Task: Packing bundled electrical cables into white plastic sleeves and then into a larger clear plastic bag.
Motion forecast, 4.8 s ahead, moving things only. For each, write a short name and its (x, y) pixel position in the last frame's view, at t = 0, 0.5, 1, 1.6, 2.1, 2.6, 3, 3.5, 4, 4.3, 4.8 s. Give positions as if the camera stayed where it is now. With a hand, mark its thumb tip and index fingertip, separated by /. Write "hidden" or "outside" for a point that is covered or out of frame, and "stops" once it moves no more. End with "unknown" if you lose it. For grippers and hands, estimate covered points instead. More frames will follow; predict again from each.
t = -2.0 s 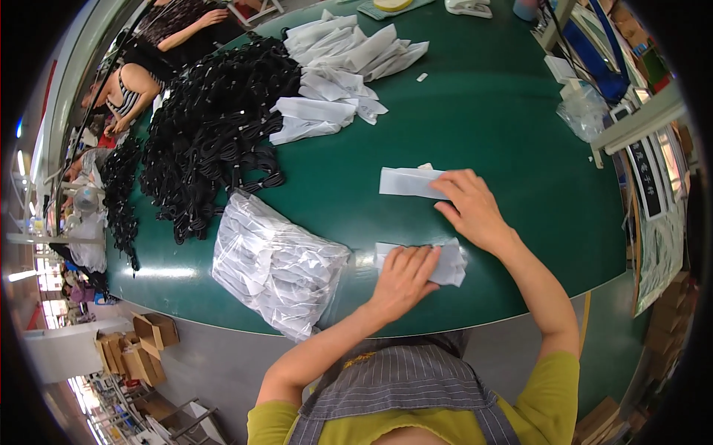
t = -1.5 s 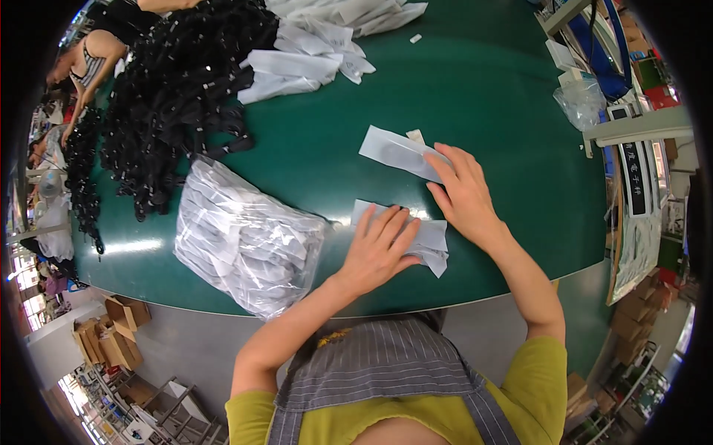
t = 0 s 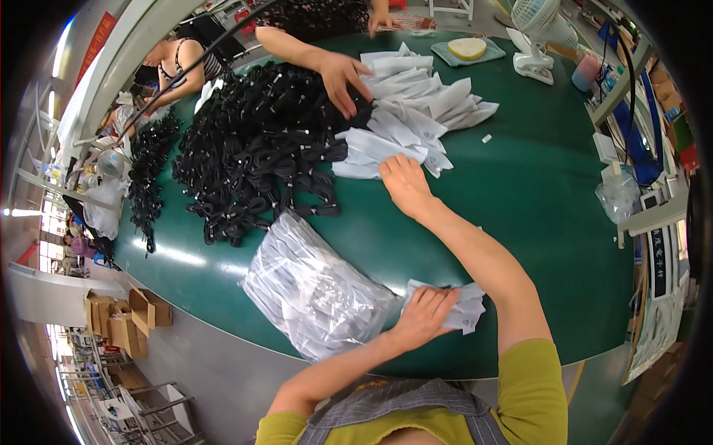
small bunch of white sleeved cables: (443, 306) (431, 303) (446, 320) (417, 326) (338, 301) hidden hidden hidden hidden hidden hidden
large pile of white sleeved cables: (410, 115) (428, 125) (473, 174) (473, 174) (473, 174) (485, 172) (493, 166) stops
small bunch of white sleeved cables: hidden hidden hidden hidden hidden hidden hidden (435, 324) (444, 305) (451, 319) (452, 314)
cable in white sleeve: hidden hidden hidden hidden hidden hidden (478, 280) (478, 280) (461, 317) hidden hidden
cable in white sleeve: hidden hidden hidden hidden hidden hidden (502, 273) (502, 273) (502, 273) (484, 268) hidden
left hand: (447, 328)/(455, 294) (438, 325)/(440, 285) (436, 345)/(451, 305) (347, 333)/(350, 315) (358, 350)/(364, 342) (430, 335)/(438, 321) (436, 360)/(448, 348) (436, 333)/(453, 319) (452, 327)/(456, 313) (456, 338)/(469, 316) (460, 335)/(467, 302)
right hand: (394, 180)/(388, 170) (398, 179)/(396, 162) (460, 337)/(465, 302) (434, 359)/(440, 321) (339, 320)/(333, 294) (428, 212)/(420, 194) (408, 262)/(408, 238) (429, 297)/(429, 289) (469, 311)/(466, 301) (497, 289)/(499, 276) (476, 263)/(471, 249)

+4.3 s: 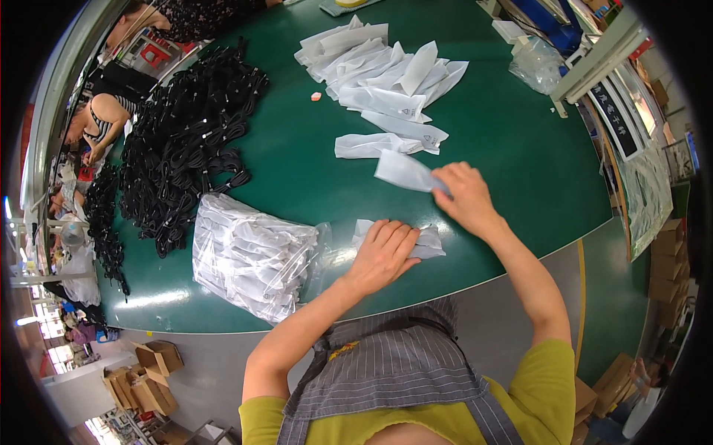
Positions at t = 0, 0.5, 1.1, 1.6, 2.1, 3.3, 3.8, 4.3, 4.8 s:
large pile of white sleeved cables: (384, 76) (384, 76) (391, 81) (466, 114) (524, 146) stops
small bunch of white sleeved cables: (399, 239) (397, 233) (383, 240) (396, 227) (420, 232) (412, 236) (419, 225) (433, 235) (402, 235)
cable in white sleeve: hidden hidden hidden hidden (522, 188) (522, 188) (405, 196) hidden hidden
left hand: (414, 260)/(416, 230) (417, 255)/(407, 216) (411, 261)/(402, 227) (409, 260)/(400, 224) (433, 266)/(431, 228) (426, 273)/(424, 236) (442, 271)/(435, 226) (444, 272)/(438, 209) (381, 193)/(373, 198)
right hand: (437, 193)/(434, 179) (405, 174)/(393, 162) (301, 62)/(304, 49) (386, 67)/(391, 57) (415, 164)/(410, 145) (408, 189)/(410, 176) (450, 204)/(438, 192) (449, 265)/(435, 217) (431, 269)/(414, 211)

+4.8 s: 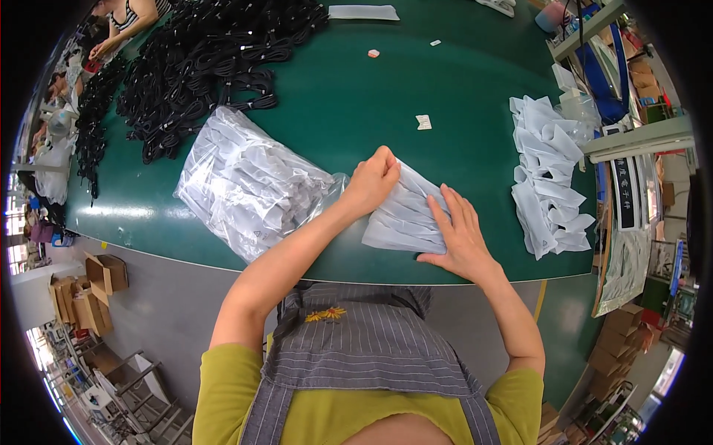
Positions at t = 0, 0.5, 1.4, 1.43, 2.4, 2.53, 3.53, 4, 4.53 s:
small bunch of white sleeved cables: (408, 214) (391, 228) (429, 181) (429, 181) (429, 181) (429, 181) (401, 191) (307, 253) (269, 214)
left hand: (400, 167)/(390, 169) (286, 261)/(277, 232) (272, 264)/(266, 249) (272, 264)/(266, 250) (286, 266)/(287, 247) (284, 267)/(287, 249) (286, 265)/(272, 242) (278, 268)/(273, 249) (299, 272)/(296, 250)
right hand: (423, 255)/(430, 195) (413, 260)/(409, 214) (326, 272)/(310, 239) (310, 267)/(291, 236) (276, 214)/(261, 161) (277, 205)/(259, 157) (411, 230)/(427, 174) (332, 274)/(293, 232) (289, 247)/(267, 197)

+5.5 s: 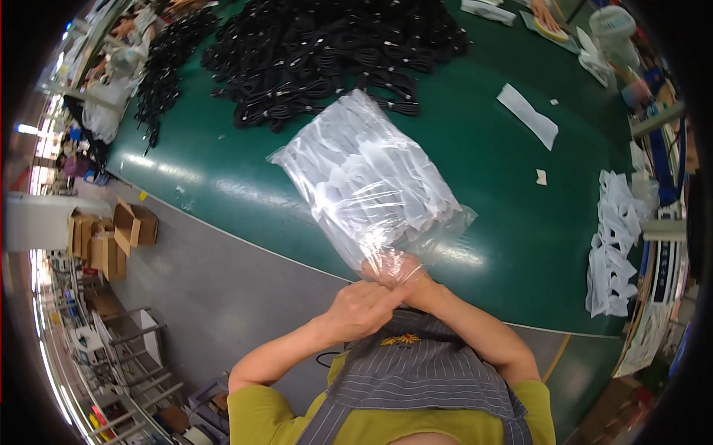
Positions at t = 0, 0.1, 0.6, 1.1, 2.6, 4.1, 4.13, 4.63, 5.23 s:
clear plastic bag full of sleeved cables: (368, 181) (352, 180) (356, 179) (350, 189) (189, 163) hidden hidden (201, 150) (201, 150)
empty clear plastic bag: hidden hidden hidden hidden hidden hidden hidden (396, 175) (427, 195)
left hand: (388, 301)/(408, 282) (383, 288)/(393, 257) (461, 242)/(457, 234) (383, 266)/(399, 276) (190, 201)/(202, 182) unknown
right hand: (376, 273)/(372, 266) (397, 265)/(388, 254) (434, 239)/(428, 225) (401, 261)/(392, 259) (209, 183)/(218, 177) (487, 213)/(477, 212) (487, 212)/(477, 210) (456, 241)/(453, 224) (469, 233)/(455, 228)

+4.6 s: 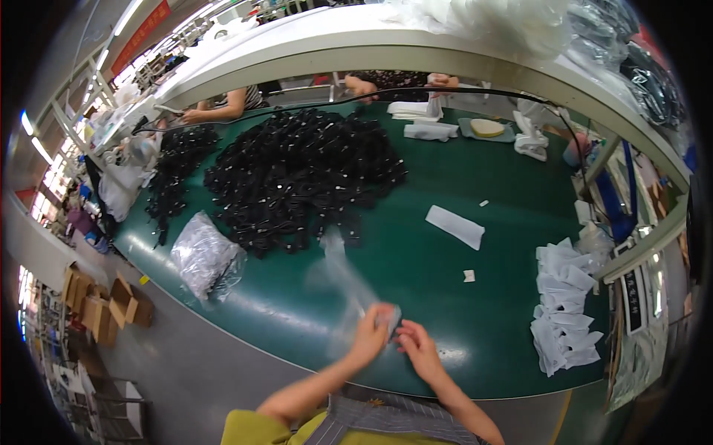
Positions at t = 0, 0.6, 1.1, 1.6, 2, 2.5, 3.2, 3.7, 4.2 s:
empty clear plastic bag: (351, 289) (379, 304) (396, 313) (393, 331) (359, 332) (310, 309) (300, 270) stops
small bunch of white sleeved cables: hidden (436, 134) (436, 134) (436, 134) (436, 134) (436, 134) (436, 134) (452, 173) (407, 295)
left hand: (390, 310)/(393, 299) (385, 331)/(384, 330) (406, 351)/(408, 344) (347, 303)/(353, 307) (394, 405)/(397, 400) (311, 313)/(309, 309) (369, 265)/(367, 255) (364, 261)/(363, 253) (380, 259)/(380, 252)
right hand: (401, 337)/(400, 324) (405, 329)/(397, 326) (426, 343)/(416, 347) (450, 363)/(450, 362) (320, 342)/(310, 318) (432, 294)/(427, 286) (498, 191)/(494, 178) (456, 160)/(459, 154) (420, 269)/(428, 260)

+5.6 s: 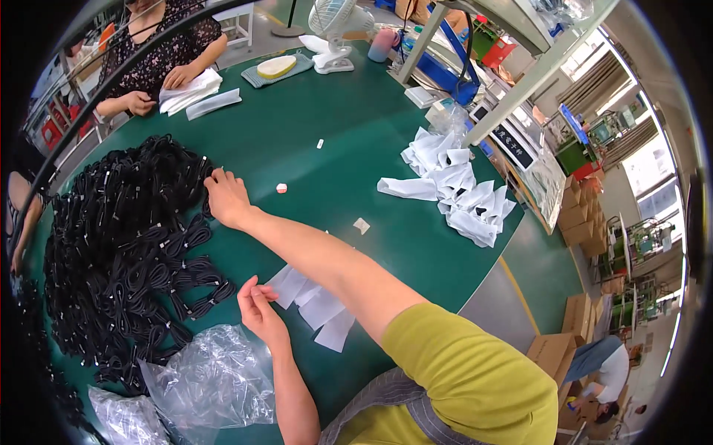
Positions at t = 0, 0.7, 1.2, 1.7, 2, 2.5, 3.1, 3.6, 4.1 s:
small bunch of white sleeved cables: (315, 300) (344, 294) (356, 303) stops
stack of empty white sleeves: hidden hidden hidden (232, 153) (260, 183) (256, 177) (252, 168) (239, 348) (313, 378)
left hand: (254, 289)/(256, 278) (334, 289)/(319, 270) (344, 292)/(328, 274) (336, 287)/(325, 273) (335, 289)/(326, 277) (334, 287)/(326, 275) (306, 284)/(300, 271) (225, 355)/(226, 339) (316, 364)/(301, 347)
right hand: (211, 191)/(209, 184) (222, 141)/(216, 136) (199, 136)/(192, 129) (220, 166)/(222, 122) (241, 190)/(242, 164) (240, 176)/(245, 166) (258, 146)/(265, 141) (280, 338)/(267, 327) (321, 300)/(310, 288)

